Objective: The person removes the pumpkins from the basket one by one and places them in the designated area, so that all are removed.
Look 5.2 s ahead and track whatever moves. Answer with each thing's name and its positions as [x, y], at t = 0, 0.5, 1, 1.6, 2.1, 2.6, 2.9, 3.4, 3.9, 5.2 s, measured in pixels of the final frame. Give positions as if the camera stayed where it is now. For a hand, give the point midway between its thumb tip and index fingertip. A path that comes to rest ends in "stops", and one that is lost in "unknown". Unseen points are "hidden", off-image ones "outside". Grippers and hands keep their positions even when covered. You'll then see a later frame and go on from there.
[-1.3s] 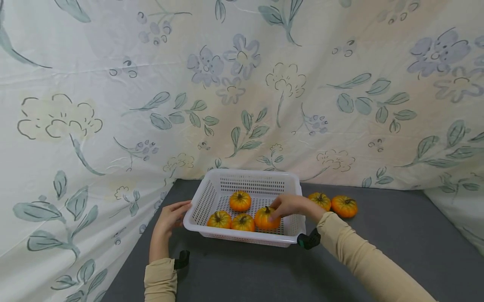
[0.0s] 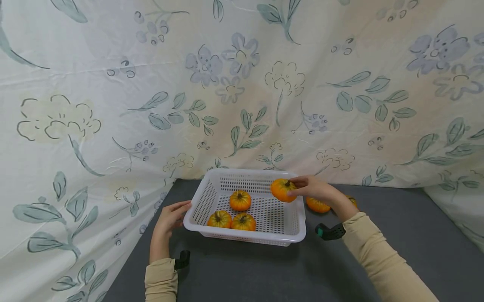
small orange pumpkin: [284, 190] [301, 184] [323, 182] [345, 183] [362, 188] [369, 201] [370, 203] stops
right hand: [289, 188] [308, 182] [330, 180] [354, 181] [374, 188] [382, 200] [381, 202] [381, 201] [375, 193] [319, 172]

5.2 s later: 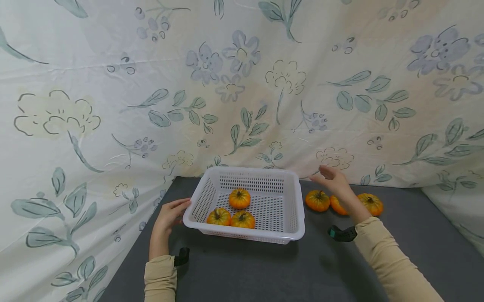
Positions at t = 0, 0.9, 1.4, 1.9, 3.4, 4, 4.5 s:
right hand: [319, 171] [289, 173] [279, 177] [264, 192] [245, 211] [246, 213] [247, 216]

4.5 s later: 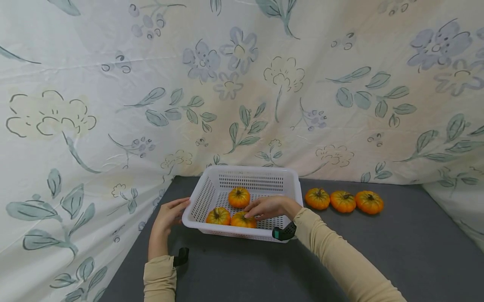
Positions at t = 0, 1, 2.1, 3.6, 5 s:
small orange pumpkin: [244, 221] [244, 221] [243, 221] [251, 209] [281, 194]
right hand: [246, 215] [248, 217] [246, 219] [255, 205] [288, 191]

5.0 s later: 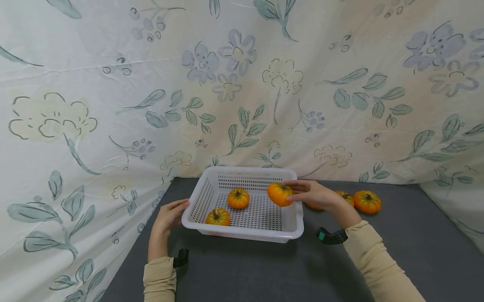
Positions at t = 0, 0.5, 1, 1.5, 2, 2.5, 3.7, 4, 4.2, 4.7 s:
small orange pumpkin: [281, 194] [299, 192] [313, 198] [318, 209] [319, 214] stops
right hand: [287, 191] [307, 190] [323, 196] [327, 207] [327, 212] [327, 212] [320, 192] [312, 187] [306, 185] [293, 180]

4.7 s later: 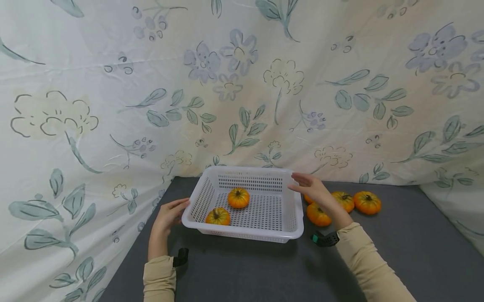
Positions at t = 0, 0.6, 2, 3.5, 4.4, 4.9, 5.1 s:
right hand: [294, 180] [277, 176] [239, 197] [222, 210] [225, 215] stops

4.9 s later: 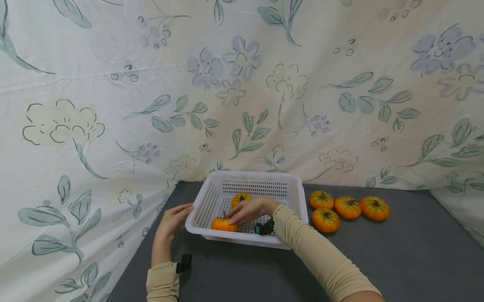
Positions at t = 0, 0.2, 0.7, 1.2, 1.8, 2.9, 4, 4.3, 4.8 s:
small orange pumpkin: [225, 225] [224, 225] [223, 222] [228, 214] [235, 209] [270, 200] [318, 203] [333, 209] [349, 220]
right hand: [229, 219] [230, 219] [230, 216] [233, 210] [240, 205] [278, 195] [330, 201] [346, 206] [362, 218]

